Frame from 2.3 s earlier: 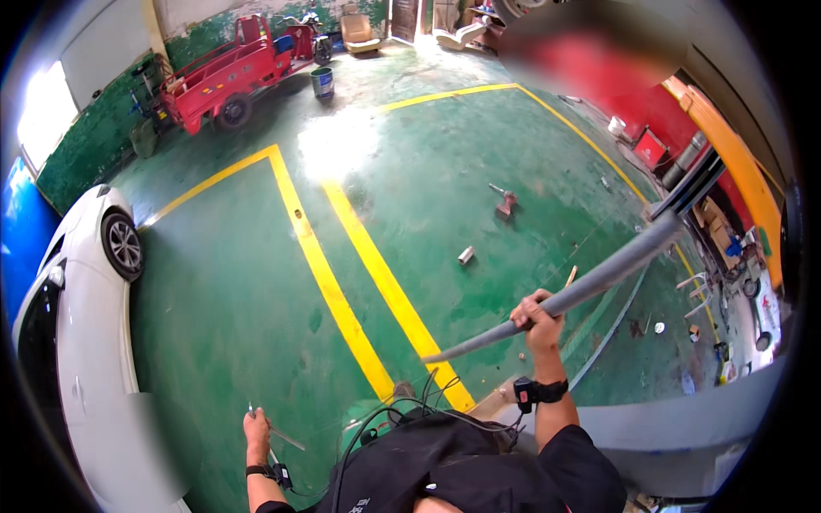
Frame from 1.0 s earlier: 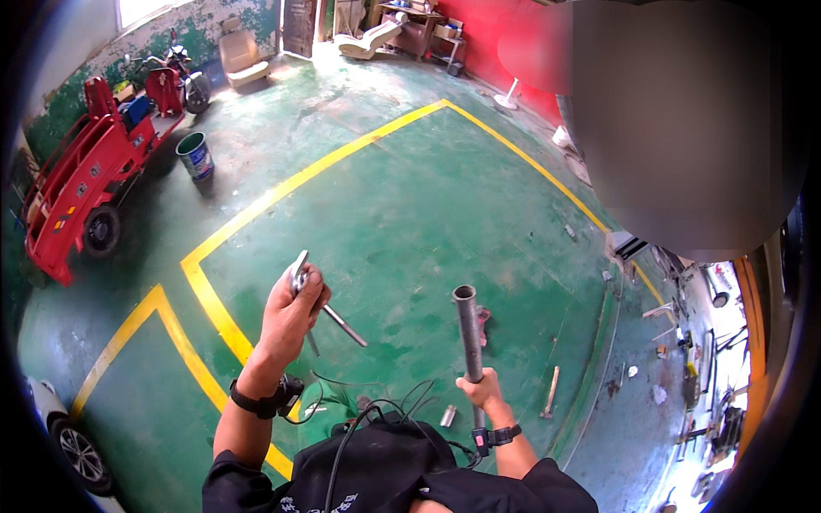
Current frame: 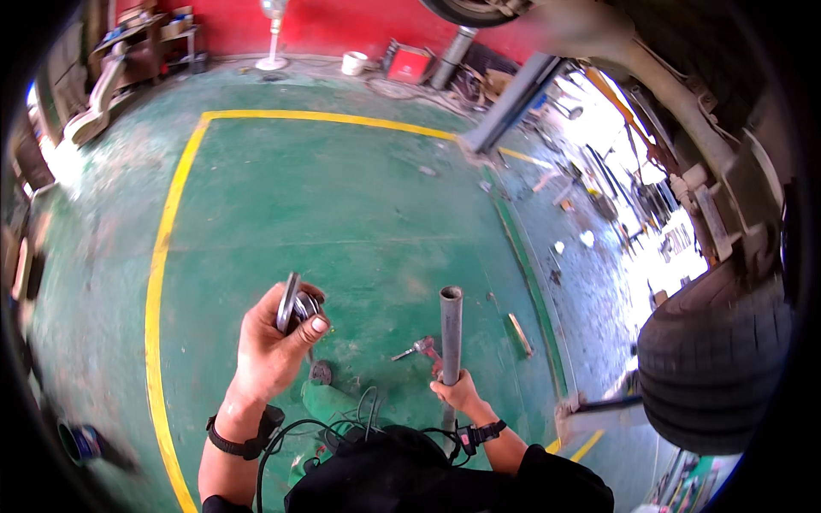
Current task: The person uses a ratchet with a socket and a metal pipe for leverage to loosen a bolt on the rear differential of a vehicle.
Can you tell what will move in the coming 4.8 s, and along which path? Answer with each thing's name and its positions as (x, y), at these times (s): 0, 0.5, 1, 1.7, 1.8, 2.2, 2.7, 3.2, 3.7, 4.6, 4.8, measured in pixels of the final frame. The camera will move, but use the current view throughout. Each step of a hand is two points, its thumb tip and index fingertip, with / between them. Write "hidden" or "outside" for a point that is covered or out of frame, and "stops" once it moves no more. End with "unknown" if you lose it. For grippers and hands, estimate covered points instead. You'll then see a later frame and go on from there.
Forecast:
long gray metal pipe: (450, 366) (461, 300) (442, 234) (461, 222) (464, 224) (471, 229) (468, 231) (464, 210) (472, 155) (457, 90) (454, 92)
chrome ratchet wrench: (305, 309) (461, 53) (561, 9) (559, 28) (561, 30) (555, 27) (558, 23) (561, 19) stops
L-shaped steel hex key: (287, 304) (453, 50) (553, 5) (558, 4) (559, 2) (559, 7) (571, 17) (563, 8) (529, 4) stops
left hand: (330, 316)/(320, 295) (465, 65)/(465, 46) (553, 14)/(566, 1) (572, 16)/(571, 5) (574, 15)/(572, 10) (569, 18)/outside (564, 17)/(590, 9) (569, 15)/(580, 2) outside (574, 6)/(567, 8) (572, 3)/(565, 6)
right hand: (433, 384)/(441, 389) (436, 300)/(441, 308) (427, 229)/(429, 240) (451, 220)/(453, 228) (454, 222)/(457, 228) (458, 228)/(460, 238) (452, 227)/(452, 238) (453, 209)/(455, 219) (461, 156)/(461, 166) (445, 90)/(444, 100) (443, 92)/(442, 101)

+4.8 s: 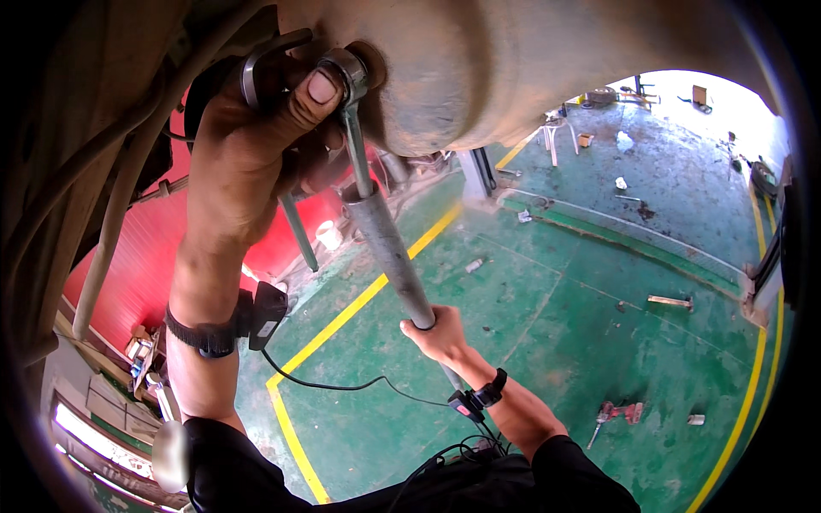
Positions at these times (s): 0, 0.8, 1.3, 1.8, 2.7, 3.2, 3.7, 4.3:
long gray metal pipe: (414, 301) (414, 278) (414, 287) (416, 285) (422, 281) (427, 283) (432, 285) (435, 284)
chrome ratchet wrench: (354, 136) (361, 123) (358, 130) (352, 132) (372, 138) (377, 133) (383, 129) (383, 129)
L-shaped steel hex key: (285, 199) (289, 201) (288, 207) (290, 219) (453, 390) (459, 395) (466, 397) (473, 401)
left hand: (327, 71)/(337, 86) (345, 73)/(334, 102) (338, 74)/(333, 100) (330, 91)/(322, 123) (438, 329)/(451, 330) (441, 333)/(452, 335) (443, 335)/(457, 337) (447, 339)/(459, 340)
right hand: (406, 323)/(416, 326) (397, 299)/(410, 306) (401, 306)/(413, 312) (399, 305)/(414, 314) (411, 312)/(420, 314) (416, 315)/(427, 323) (420, 318)/(433, 326) (424, 321)/(436, 330)

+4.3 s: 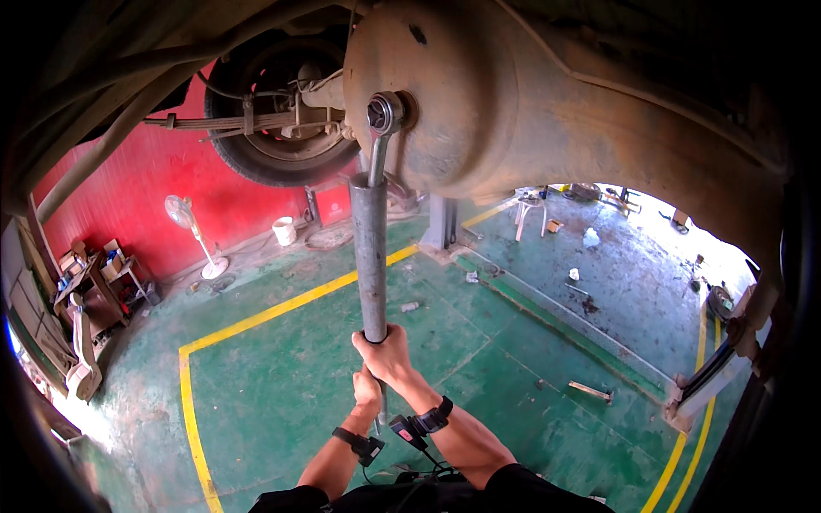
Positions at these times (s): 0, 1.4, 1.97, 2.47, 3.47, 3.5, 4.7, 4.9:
chrome ratchet wrench: (378, 154) (385, 161) (396, 161) (380, 155) (373, 138) stops
left hand: (368, 360)/(378, 364) (378, 368)/(386, 369) (374, 365)/(390, 377) (375, 372)/(388, 381) (381, 381)/(395, 391) (381, 381)/(395, 391) (387, 386)/(400, 395) (387, 386)/(401, 396)
right hand: (356, 333)/(364, 344) (362, 337)/(372, 350) (384, 366)/(382, 354) (373, 403)/(373, 389) (380, 416)/(384, 416) (380, 417)/(385, 417) (386, 424)/(390, 424) (387, 423)/(391, 424)

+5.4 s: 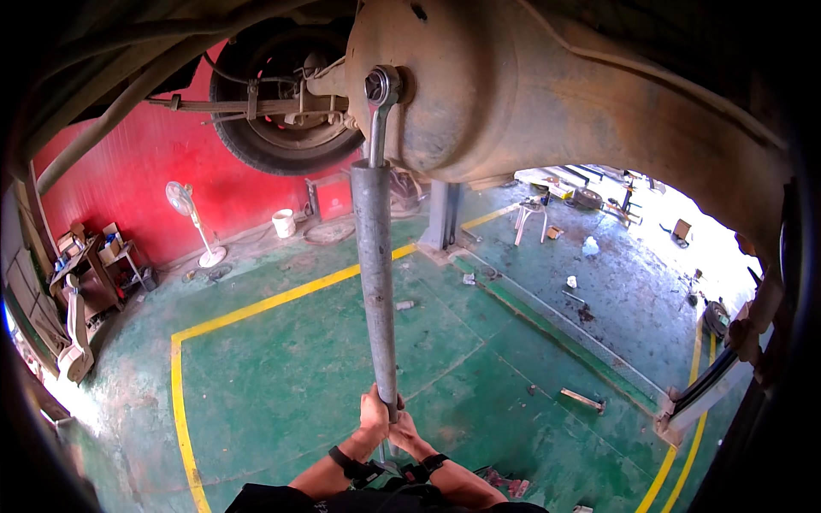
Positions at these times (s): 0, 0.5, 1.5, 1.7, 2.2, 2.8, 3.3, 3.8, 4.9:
long gray metal pipe: (378, 308) (380, 308) (383, 343) (410, 348) (485, 369) (532, 409) (500, 450) (506, 456) (512, 470)
chrome ratchet wrench: (377, 130) (379, 128) (383, 114) (377, 117) (316, 112) (346, 227) (358, 287) (356, 322) (332, 346)
L-shaped steel hex key: hidden hidden (357, 145) (349, 135) (298, 141) (323, 250) (334, 309) (327, 325) (307, 337)
left hand: (378, 384)/(392, 397) (381, 386)/(394, 397) (391, 161)/(380, 142) (373, 146)/(360, 140) (330, 130)/(344, 132) (356, 245)/(363, 252) (361, 305)/(366, 294) (343, 321)/(387, 327) (323, 347)/(352, 354)
right hand: (379, 422)/(382, 422) (380, 420)/(384, 424) (373, 421)/(381, 423) (395, 433)/(403, 435) (436, 453)/(444, 455) (460, 439)/(466, 446) (467, 452)/(471, 458) (476, 463)/(480, 469) (477, 475)/(484, 479)

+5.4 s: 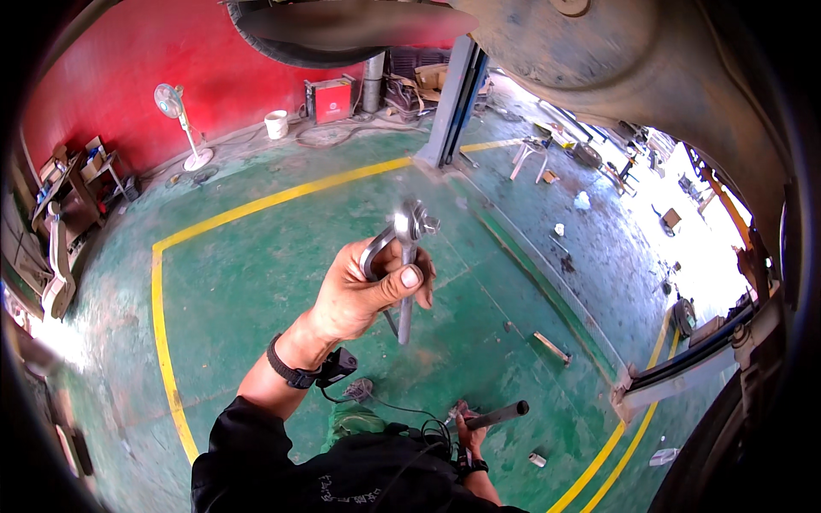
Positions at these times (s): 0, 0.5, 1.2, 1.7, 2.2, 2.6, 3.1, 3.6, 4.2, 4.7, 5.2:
long gray metal pipe: (488, 418) (484, 424) (487, 432) (469, 434) (449, 451) (423, 456) (408, 444) (390, 450) stops
chrome ratchet wrench: (408, 260) (409, 269) (432, 235) (408, 248) (355, 279) (374, 291) (381, 271) (375, 269) (363, 258) (366, 250) (365, 257)
L-shaped steel hex key: (371, 259) (379, 263) (400, 237) (393, 241) (351, 266) (373, 279) (380, 258) (374, 257) (368, 245) stops
left hand: (415, 283)/(421, 265) (418, 286)/(420, 274) (436, 253)/(434, 256) (409, 256)/(409, 261) (367, 273)/(369, 279) (384, 292)/(382, 298) (388, 273)/(386, 282) (382, 268)/(380, 281) (376, 255)/(373, 266) stops
right hand: (458, 416)/(464, 419) (455, 420)/(462, 417) (469, 421)/(470, 422) (484, 425)/(487, 430) (478, 458)/(478, 464) (443, 471)/(441, 476) (416, 457)/(415, 461) (391, 468)/(389, 471) (384, 465)/(383, 468) stops

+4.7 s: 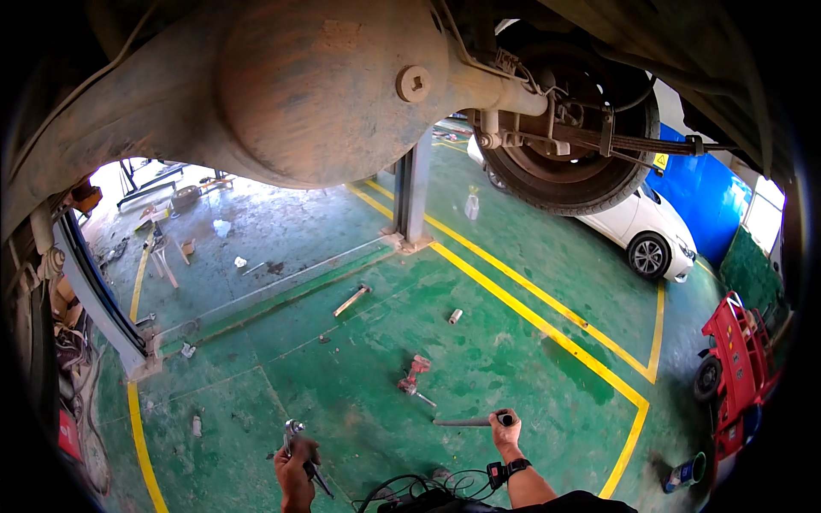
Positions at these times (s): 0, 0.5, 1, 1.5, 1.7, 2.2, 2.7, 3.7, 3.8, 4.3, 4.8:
chrome ratchet wrench: (303, 451) (309, 454) (308, 458) (309, 457) (310, 457) (311, 457) (320, 447) (411, 427) (403, 426) (393, 431) (422, 412)
L-shaped steel hex key: (286, 449) (291, 449) (292, 452) (292, 451) (292, 450) (293, 449) (303, 439) (393, 428) (385, 424) (374, 424) (401, 405)
left hand: (303, 442)/(312, 446) (307, 444)/(317, 447) (304, 444)/(316, 449) (305, 443)/(316, 449) (306, 444)/(317, 449) (306, 443)/(317, 448) (316, 434)/(328, 439) (412, 415)/(426, 423) (404, 414)/(419, 422) (391, 419)/(404, 425) (419, 403)/(432, 410)
right hand: (492, 416)/(495, 417) (495, 417)/(497, 418) (494, 418)/(496, 419) (496, 420)/(498, 420) (495, 420)/(497, 421) (496, 421)/(498, 422) (495, 422)/(498, 424) (504, 430)/(507, 432) stops

